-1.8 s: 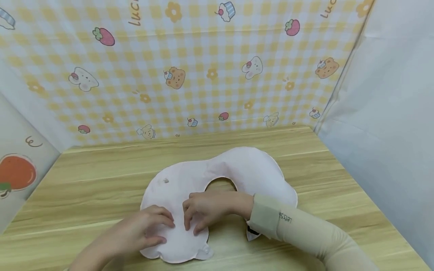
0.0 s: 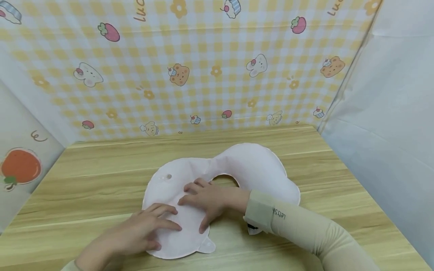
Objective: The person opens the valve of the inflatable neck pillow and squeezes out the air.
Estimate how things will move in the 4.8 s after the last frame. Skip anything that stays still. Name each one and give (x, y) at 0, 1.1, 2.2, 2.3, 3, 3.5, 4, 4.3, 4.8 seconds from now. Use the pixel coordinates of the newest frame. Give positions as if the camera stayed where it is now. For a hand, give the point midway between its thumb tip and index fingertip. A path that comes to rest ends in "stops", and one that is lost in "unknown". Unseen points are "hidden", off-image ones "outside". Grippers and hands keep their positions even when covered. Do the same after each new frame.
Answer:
left hand: (166, 242) (172, 222) (160, 220) (159, 220) (148, 204) (158, 178) (167, 179) (169, 177) (171, 179)
right hand: (185, 220) (186, 199) (179, 191) (179, 191) (178, 188) (223, 173) (252, 183) (247, 187) (248, 195)

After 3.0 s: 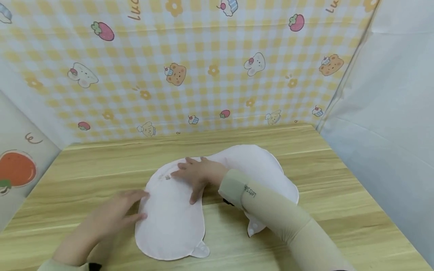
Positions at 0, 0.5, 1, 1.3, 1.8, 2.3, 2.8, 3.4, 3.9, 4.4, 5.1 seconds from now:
pale pink inflatable neck pillow: (217, 159) (213, 167) (215, 166) (216, 166) (215, 166) (213, 167) (211, 170) (209, 172) (210, 175) (214, 168) (211, 171)
left hand: (145, 206) (156, 180) (164, 180) (167, 178) (168, 181) (168, 182) (167, 185) stops
right hand: (176, 189) (221, 173) (251, 184) (246, 188) (247, 195) (245, 199) (245, 202) (246, 203) (247, 203) (244, 206) (249, 211)

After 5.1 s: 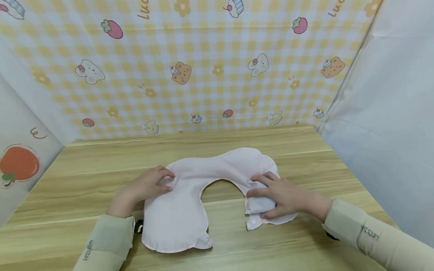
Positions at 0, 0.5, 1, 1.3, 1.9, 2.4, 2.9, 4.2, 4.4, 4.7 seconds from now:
right hand: (251, 208) (252, 207) (253, 207) (252, 207) (247, 199) (236, 174) (232, 175) (232, 177) (235, 175) (248, 177)

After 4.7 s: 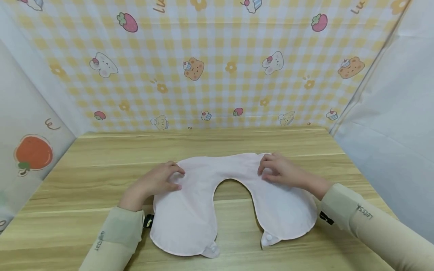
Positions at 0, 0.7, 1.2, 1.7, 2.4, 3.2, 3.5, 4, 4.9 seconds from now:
left hand: (179, 182) (180, 182) (180, 179) (206, 171) (255, 182) (260, 193) (260, 194) (258, 191) (255, 187)
right hand: (258, 177) (249, 180) (256, 176) (285, 170) (286, 183) (275, 198) stops

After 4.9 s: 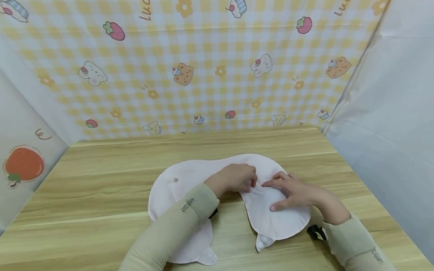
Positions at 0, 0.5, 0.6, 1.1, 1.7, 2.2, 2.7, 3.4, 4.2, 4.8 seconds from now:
left hand: (248, 189) (249, 180) (255, 180) (258, 185) (249, 183) unknown
right hand: (265, 199) (266, 197) (266, 197) (267, 196) (266, 195) (267, 187) (260, 183) (262, 182) (257, 184) (256, 179)

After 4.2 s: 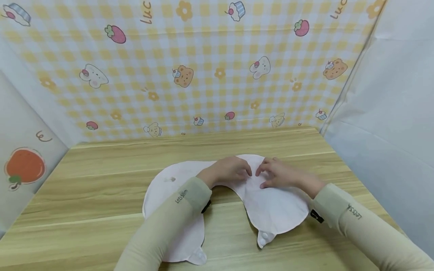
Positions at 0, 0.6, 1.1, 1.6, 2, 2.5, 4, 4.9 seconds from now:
left hand: (245, 177) (245, 187) (238, 184) (233, 180) (242, 184) (234, 184) (216, 180) (210, 181)
right hand: (257, 184) (255, 179) (255, 178) (254, 176) (253, 180) (249, 176) (240, 177) (239, 180)

